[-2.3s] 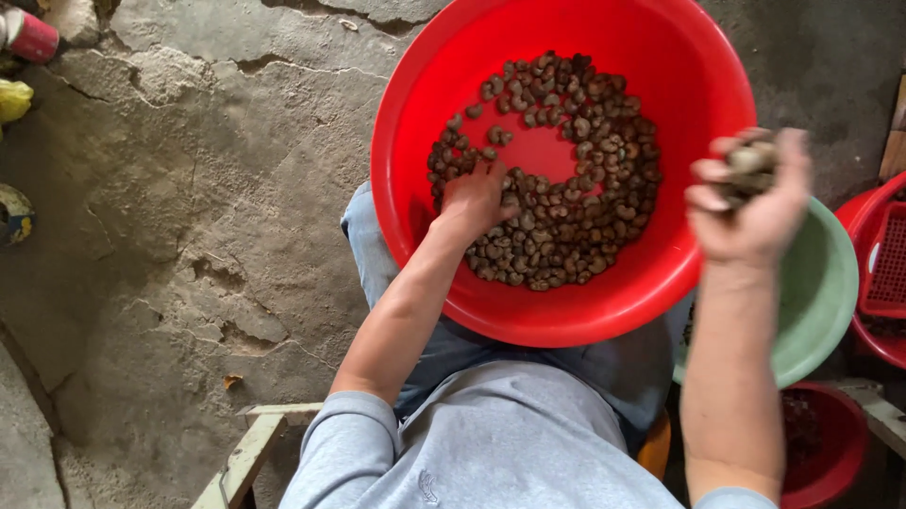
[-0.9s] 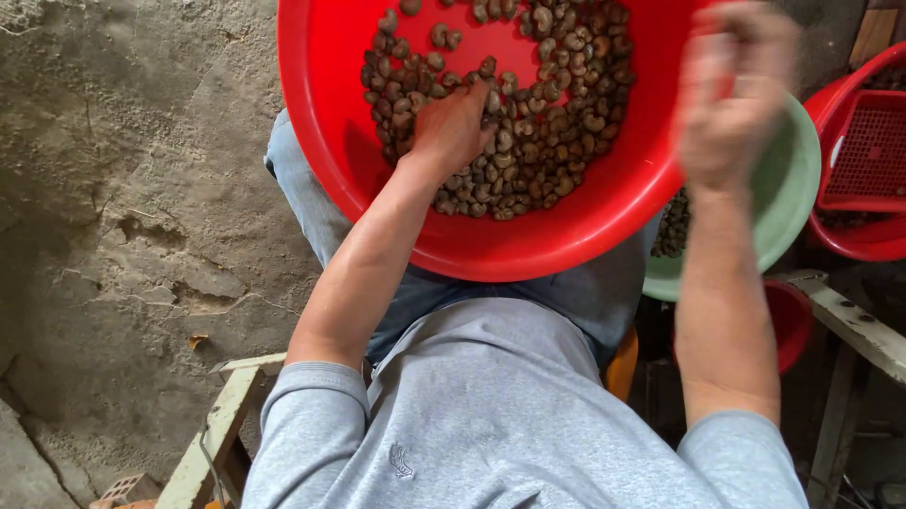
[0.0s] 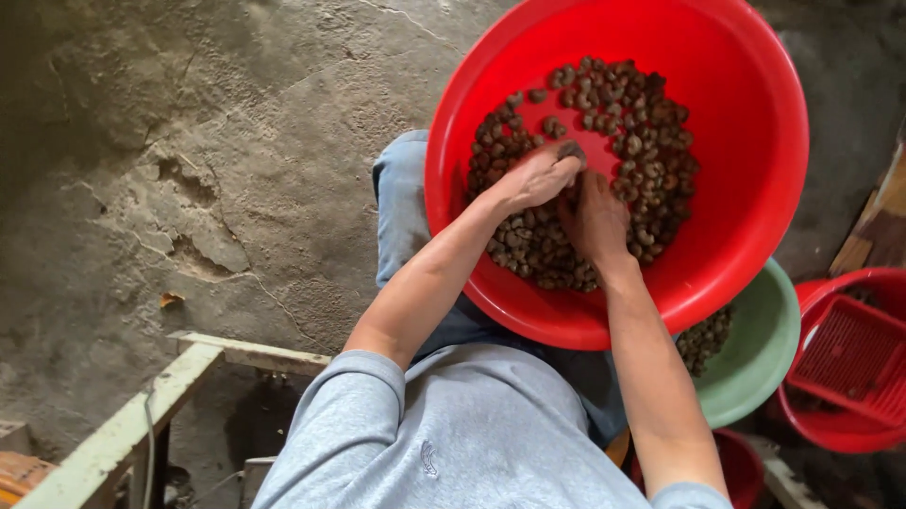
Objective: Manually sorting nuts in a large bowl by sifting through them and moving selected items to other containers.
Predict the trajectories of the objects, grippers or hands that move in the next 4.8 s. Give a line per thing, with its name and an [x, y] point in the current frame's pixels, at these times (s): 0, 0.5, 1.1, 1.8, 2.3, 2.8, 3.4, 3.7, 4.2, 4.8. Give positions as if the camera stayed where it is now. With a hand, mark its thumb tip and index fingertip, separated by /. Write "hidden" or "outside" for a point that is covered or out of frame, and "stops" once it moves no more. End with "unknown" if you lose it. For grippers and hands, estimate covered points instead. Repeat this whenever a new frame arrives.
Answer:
handful of cashew nuts: hidden [627, 202] [620, 204] [611, 207] hidden hidden [627, 227] [607, 219] [608, 208] [617, 214]
left hand: [578, 151]/[576, 179] [545, 189]/[539, 188] [540, 196]/[537, 187] [592, 180]/[594, 192] [592, 173]/[591, 187] [555, 193]/[543, 181] [552, 216]/[542, 198] [551, 213]/[549, 192] [551, 222]/[544, 198] [579, 203]/[558, 201]
right hand: [561, 202]/[580, 191] [639, 162]/[635, 176] [567, 224]/[588, 199] [633, 185]/[609, 180] [586, 208]/[605, 213] [577, 222]/[590, 222] [635, 187]/[623, 198] [624, 182]/[607, 196] [600, 191]/[600, 203] [566, 220]/[583, 208]

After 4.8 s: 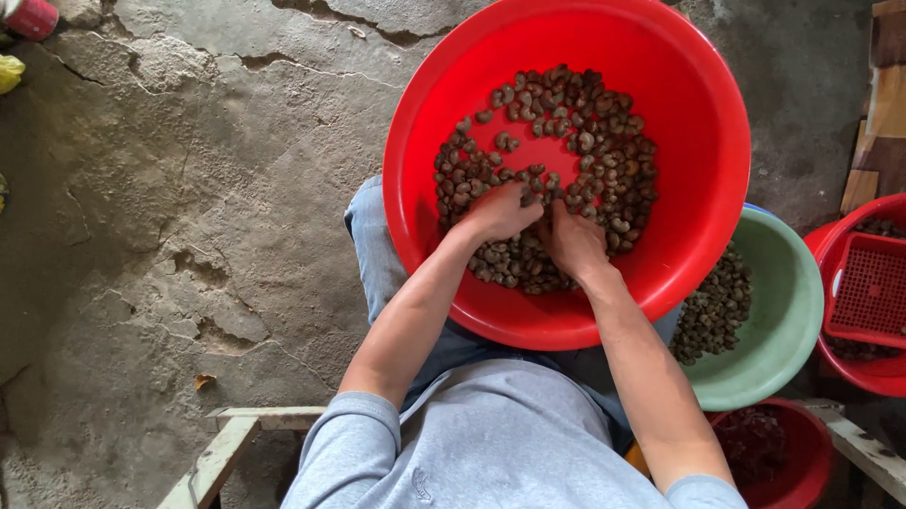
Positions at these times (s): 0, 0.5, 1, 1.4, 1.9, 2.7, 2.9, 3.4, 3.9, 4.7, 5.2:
left hand: [543, 205]/[528, 206] [532, 207]/[534, 193] [525, 229]/[530, 201] [534, 216]/[527, 209] [542, 176]/[547, 180] [536, 223]/[542, 194] [534, 233]/[528, 223] [542, 254]/[544, 235] [536, 253]/[540, 230] [529, 261]/[521, 250] [549, 218]/[550, 218]
right hand: [541, 223]/[558, 207] [603, 183]/[583, 188] [574, 187]/[572, 196] [562, 196]/[561, 196] [537, 221]/[548, 210] [593, 182]/[573, 193] [587, 176]/[582, 200] [600, 175]/[592, 196] [599, 176]/[592, 193] [599, 177]/[589, 192] [589, 180]/[571, 197]

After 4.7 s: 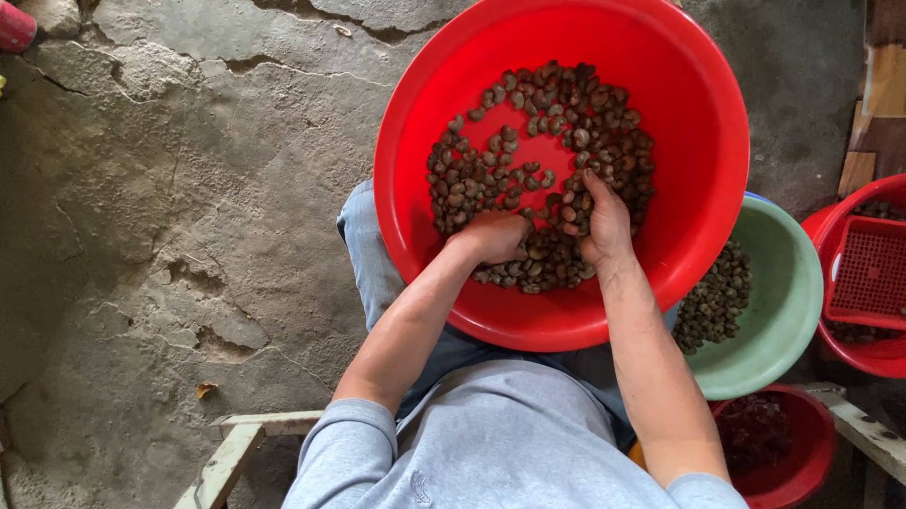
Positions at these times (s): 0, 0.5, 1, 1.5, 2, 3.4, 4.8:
handful of cashew nuts: [578, 208] [570, 210] [577, 207] [584, 204] [604, 200] hidden hidden
left hand: [525, 256]/[517, 245] [542, 213]/[542, 212] [590, 206]/[589, 191] [519, 176]/[519, 148] [526, 181]/[530, 154] [526, 173]/[534, 159] [522, 197]/[517, 192]
right hand: [591, 168]/[581, 184] [582, 171]/[564, 190] [589, 168]/[568, 187] [611, 167]/[584, 178] [633, 171]/[609, 174] [766, 227]/[786, 203] [550, 200]/[563, 183]

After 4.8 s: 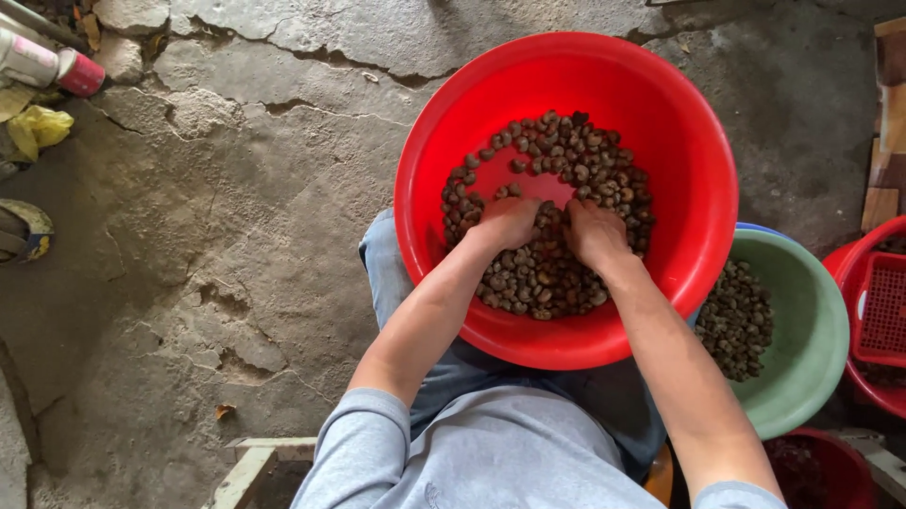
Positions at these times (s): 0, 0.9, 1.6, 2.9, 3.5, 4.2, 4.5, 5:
left hand: [534, 225]/[530, 221] [559, 200]/[554, 210] [545, 284]/[540, 265] [552, 247]/[545, 247] [546, 280]/[537, 265] [556, 225]/[550, 237] [569, 264]/[568, 263] [557, 218]/[558, 213]
right hand: [561, 229]/[573, 214] [589, 222]/[594, 211] [621, 188]/[620, 201] [575, 253]/[585, 253] [565, 270]/[571, 259] [583, 224]/[585, 225] [623, 187]/[613, 199] [571, 271]/[581, 240]

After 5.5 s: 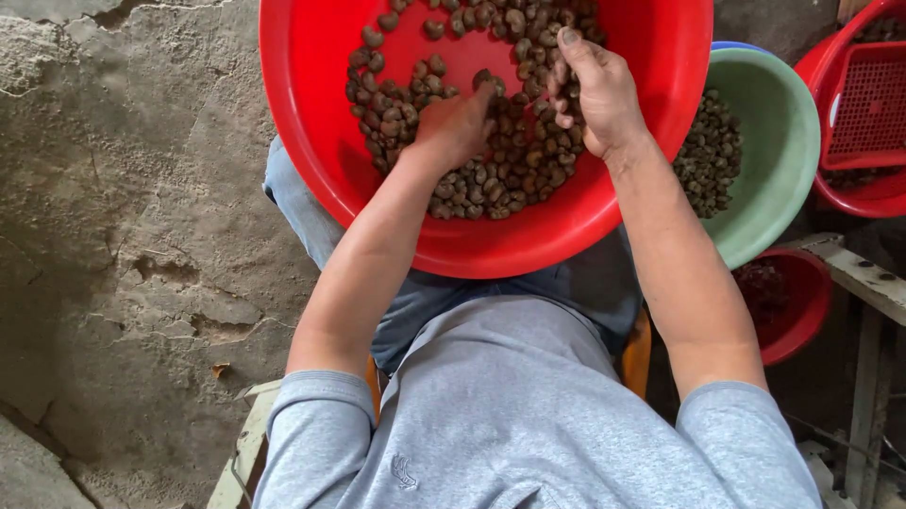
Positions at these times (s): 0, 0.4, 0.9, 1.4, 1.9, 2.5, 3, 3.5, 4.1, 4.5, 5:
handful of cashew nuts: [569, 92] hidden hidden hidden [530, 71] [530, 87] hidden hidden hidden [481, 98] [492, 90]
left hand: [486, 124]/[491, 89] [468, 123]/[468, 108] [476, 126]/[463, 122] [468, 65]/[478, 76] [454, 54]/[459, 52] [485, 133]/[493, 107] [490, 142]/[491, 109] [490, 74]/[482, 86] [466, 40]/[467, 57] [479, 38]/[477, 37] [507, 90]/[489, 65]
right hand: [570, 33]/[566, 76] [515, 83]/[524, 57] [498, 109]/[507, 85] [507, 130]/[504, 69] [531, 18]/[512, 47] [520, 33]/[527, 69] [530, 118]/[540, 73] [515, 119]/[529, 92] [498, 99]/[496, 99] [476, 28]/[446, 77] [511, 6]/[486, 64]

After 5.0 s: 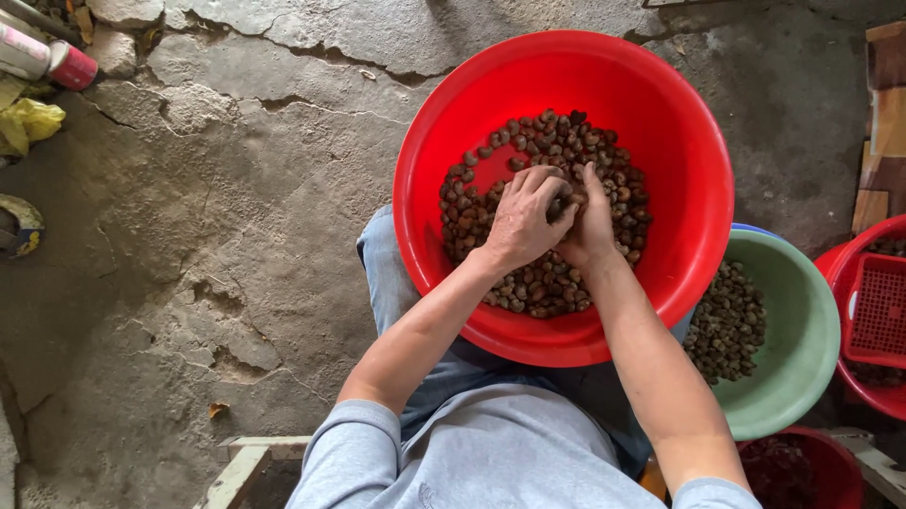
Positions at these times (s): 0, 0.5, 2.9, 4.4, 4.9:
large red plastic basin: [563, 198] [563, 198] [580, 204] [557, 218] [557, 218]
handful of cashew nuts: [563, 208] [688, 218] hidden hidden hidden
left hand: [573, 211]/[565, 191] [517, 225]/[513, 205] [425, 191]/[405, 169] [509, 221]/[509, 212] [519, 210]/[519, 200]
right hand: [592, 158]/[564, 190] [715, 188]/[690, 191] [688, 314]/[688, 311] [550, 245]/[549, 222] [580, 190]/[570, 191]

